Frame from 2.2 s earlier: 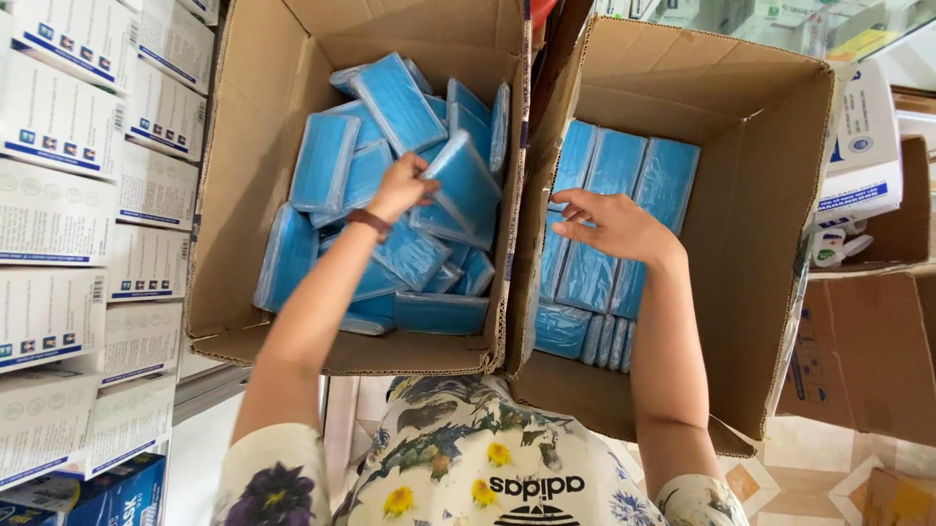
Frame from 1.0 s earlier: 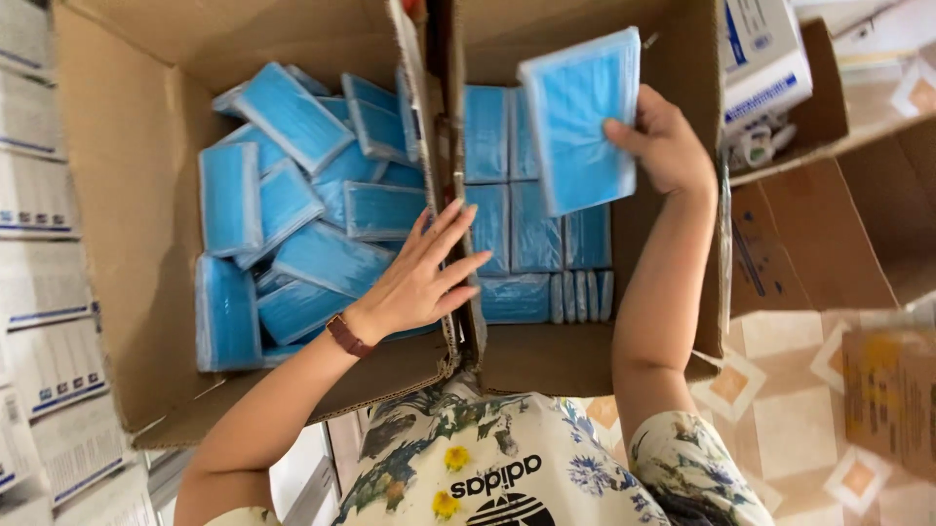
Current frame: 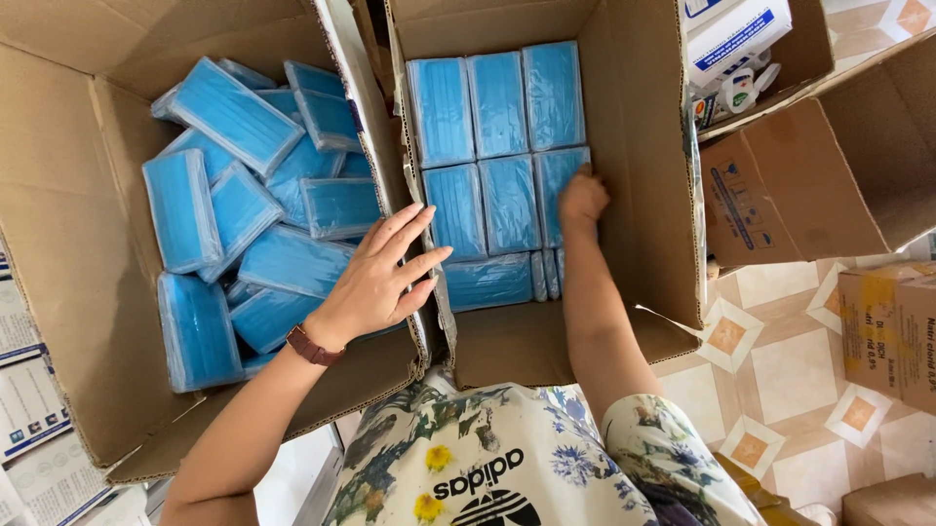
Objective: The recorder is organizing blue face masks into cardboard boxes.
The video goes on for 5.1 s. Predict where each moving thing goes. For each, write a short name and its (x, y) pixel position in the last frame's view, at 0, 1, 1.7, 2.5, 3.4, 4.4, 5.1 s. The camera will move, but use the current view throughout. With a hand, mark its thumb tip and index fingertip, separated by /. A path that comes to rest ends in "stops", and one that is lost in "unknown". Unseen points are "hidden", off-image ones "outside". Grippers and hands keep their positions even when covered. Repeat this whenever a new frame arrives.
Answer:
wrapped pack of blue face masks: (183, 210) (183, 210) (191, 213) (218, 153) (540, 181) (495, 284) (499, 276)
left hand: (432, 279)/(448, 252) (282, 177)/(277, 154) (233, 257)/(186, 224) (198, 256)/(178, 177) (450, 303)/(448, 270) (440, 294)/(437, 275) (436, 292)/(435, 272)
right hand: (574, 184)/(587, 171) (478, 122)/(487, 100) (329, 231)/(317, 222) (329, 196)/(315, 174) (542, 169)/(525, 143) (480, 276)/(466, 257) (488, 291)/(473, 280)

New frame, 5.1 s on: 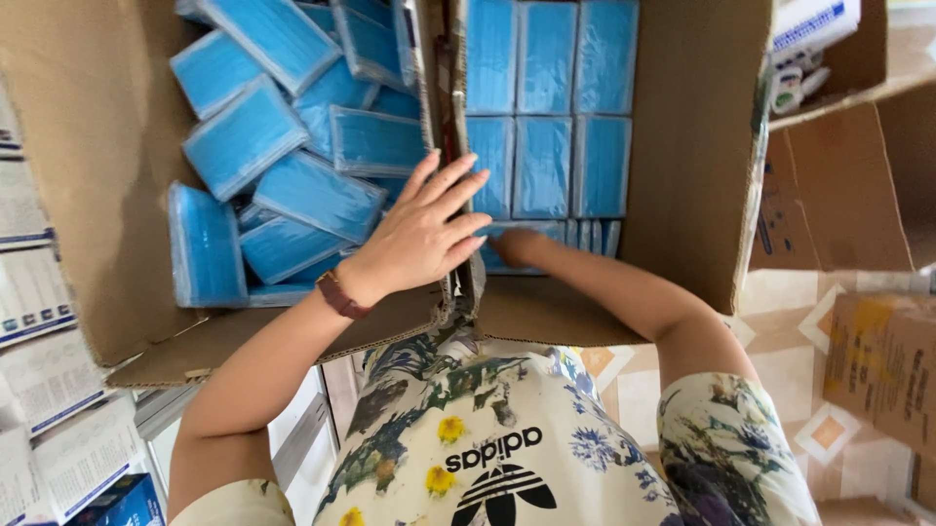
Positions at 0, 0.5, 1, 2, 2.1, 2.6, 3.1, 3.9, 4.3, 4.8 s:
wrapped pack of blue face masks: (244, 137) (244, 137) (235, 157) (440, 171) (461, 162) (588, 43) (496, 78) (499, 60) stops
wrapped pack of blue face masks: (272, 37) (272, 37) (272, 37) (272, 37) (272, 37) (272, 37) (272, 37) (272, 37) (286, 38) (322, 11)
left hand: (482, 243)/(483, 222) (406, 169)/(402, 138) (306, 159)/(293, 113) (369, 123)/(385, 65) (389, 122)/(410, 71) (486, 212)/(481, 186) (482, 215)/(479, 194) (376, 103)/(356, 67) (325, 73)/(311, 65) (320, 96)/(296, 55)
right hand: (507, 260)/(493, 247) (486, 219)/(479, 204) (469, 214)/(467, 176) (503, 210)/(500, 172) (519, 205)/(513, 171) (597, 82)/(588, 80) (500, 110)/(529, 70) (481, 99)/(497, 50) (426, 212)/(415, 180) (436, 202)/(428, 165)

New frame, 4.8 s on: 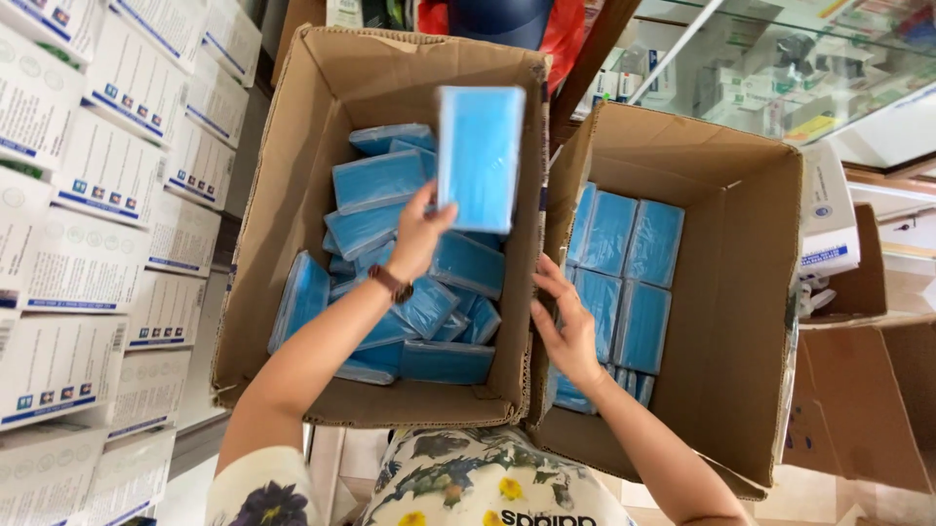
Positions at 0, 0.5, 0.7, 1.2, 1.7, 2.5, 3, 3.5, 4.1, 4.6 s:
wrapped pack of blue face masks: (478, 158) (566, 279) (570, 274) (695, 197) (616, 240) (613, 230) (620, 227) stops
wrapped pack of blue face masks: (468, 264) (468, 264) (468, 264) (468, 264) (468, 264) (468, 264) (468, 264) (470, 248) (488, 246) (610, 227)
left hand: (454, 208)/(445, 178) (503, 266)/(535, 286) (519, 263)/(548, 266) (569, 311)/(577, 287) (567, 311)/(573, 294) (562, 298)/(572, 268) (450, 239)/(426, 222) (465, 237)/(448, 211) (448, 209)/(467, 185) (532, 192)/(558, 185)
right hand: (533, 304)/(535, 276) (618, 292)/(594, 279) (608, 294)/(590, 281) (692, 233)/(679, 216) (627, 261)/(626, 260) (609, 266)/(622, 232) (584, 262)/(577, 248) (569, 300)/(574, 269) (587, 298)/(574, 287) (635, 284)/(619, 277)

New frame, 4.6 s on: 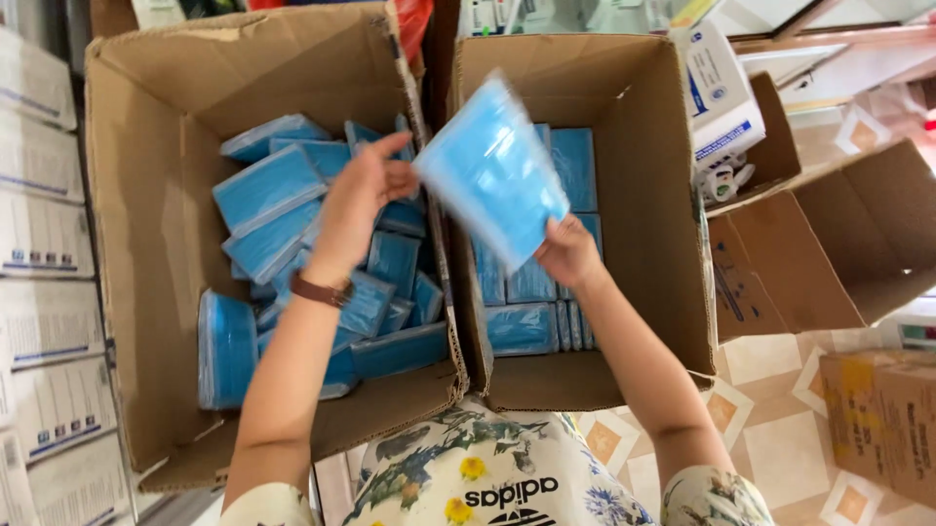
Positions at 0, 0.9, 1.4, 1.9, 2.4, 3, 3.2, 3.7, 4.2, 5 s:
wrapped pack of blue face masks: (493, 172) (581, 169) (580, 168) (573, 154) stops
wrapped pack of blue face masks: (345, 210) (345, 210) (345, 210) (345, 210) (354, 217) (312, 195) (344, 163) (521, 199) (525, 201) (507, 190)
left hand: (382, 168)/(419, 148) (500, 244)/(500, 230) (494, 241)/(495, 229) (329, 182)/(314, 169) (344, 233)/(316, 224) (276, 224)/(268, 216) (292, 205)/(286, 183) (464, 235)/(463, 202) (530, 192)/(532, 142) (784, 323)/(783, 328)
right hand: (543, 218)/(529, 216) (591, 192)/(587, 199) (567, 213)/(591, 183) (540, 184)/(554, 154) (482, 259)/(472, 228) (484, 263)/(475, 229) (485, 264)/(477, 232) (539, 229)/(524, 219) (533, 228)/(520, 210) (535, 205)/(517, 200)

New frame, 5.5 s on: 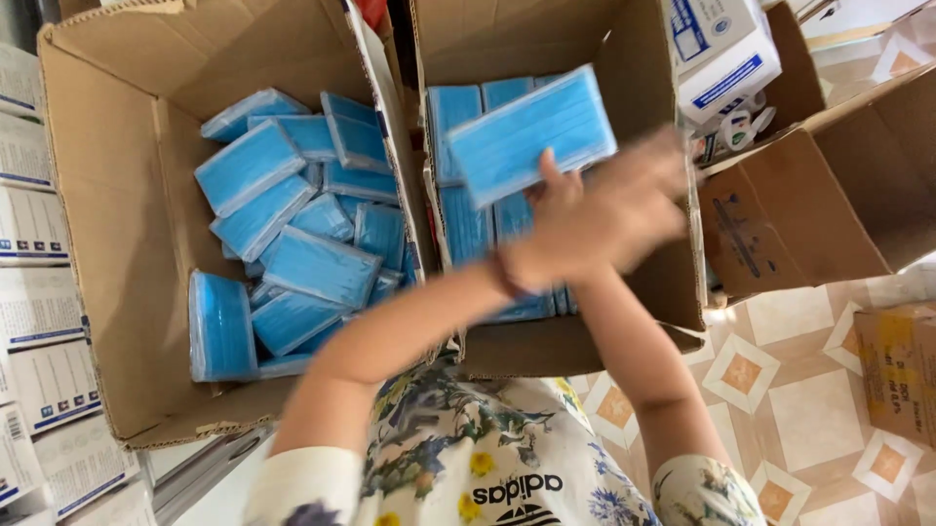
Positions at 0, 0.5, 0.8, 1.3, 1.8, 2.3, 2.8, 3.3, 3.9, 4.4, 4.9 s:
wrapped pack of blue face masks: (531, 134) (487, 213) (477, 230) (482, 225) hidden hidden hidden hidden hidden (470, 230) (470, 230)
wrapped pack of blue face masks: (322, 267) (322, 267) (322, 267) (322, 267) (297, 274) (318, 273) (375, 243) (358, 255) (327, 216) (507, 148) (530, 228)
left hand: (658, 231)/(664, 223) (360, 250)/(361, 240) (347, 254)/(346, 241) (312, 253)/(307, 239) (336, 303)/(356, 271) (342, 301)/(334, 236) (389, 279)/(361, 240) (350, 247)/(356, 236) (254, 275)/(262, 242) (428, 308)/(427, 239) (441, 319)/(451, 264)
right hand: (549, 152)/(542, 142) (494, 202)/(497, 193) (479, 224)/(482, 215) (475, 251)/(475, 197) (468, 224)/(459, 202) (460, 237)/(452, 219) (447, 255)/(450, 228) (448, 257)/(447, 228) (408, 251)/(391, 219) (529, 165)/(542, 147) (543, 224)/(555, 218)

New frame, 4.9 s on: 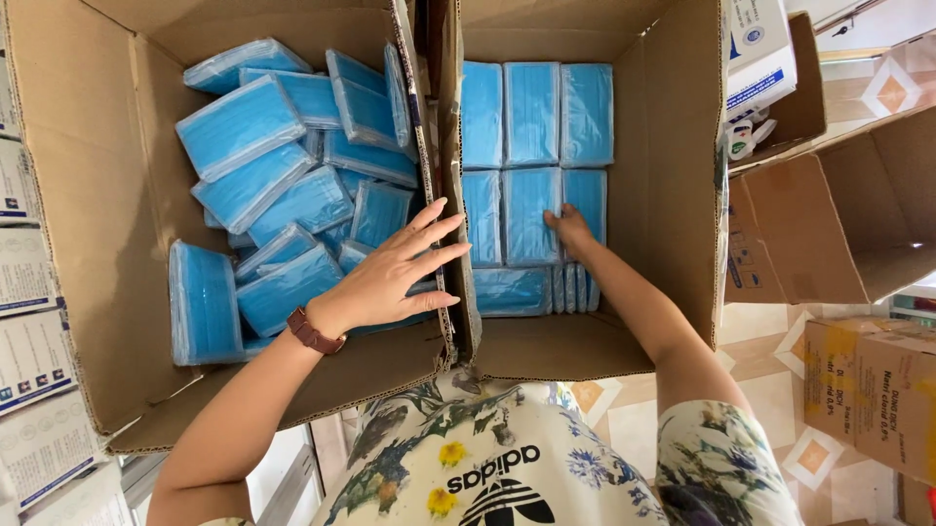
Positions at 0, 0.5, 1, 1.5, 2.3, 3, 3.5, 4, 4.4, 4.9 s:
wrapped pack of blue face masks: (288, 289) (288, 289) (288, 289) (293, 287) (281, 199) (473, 198) (600, 186) (586, 211) (589, 214) (587, 205)
left hand: (455, 306)/(469, 249) (451, 308)/(465, 251) (334, 206)/(327, 188) (293, 281)/(293, 254) (223, 185)/(232, 156) (479, 245)/(446, 173) (499, 271)/(510, 243) (500, 273)/(508, 260) (498, 274)/(505, 264) (340, 177)/(342, 150)
right hand: (544, 212)/(556, 208) (516, 244)/(528, 197) (512, 234)/(516, 198) (483, 266)/(477, 236) (474, 250)/(470, 222) (513, 232)/(512, 201) (612, 192)/(636, 184) (596, 216)/(616, 206) (561, 253)/(581, 211) (557, 230)/(568, 198)

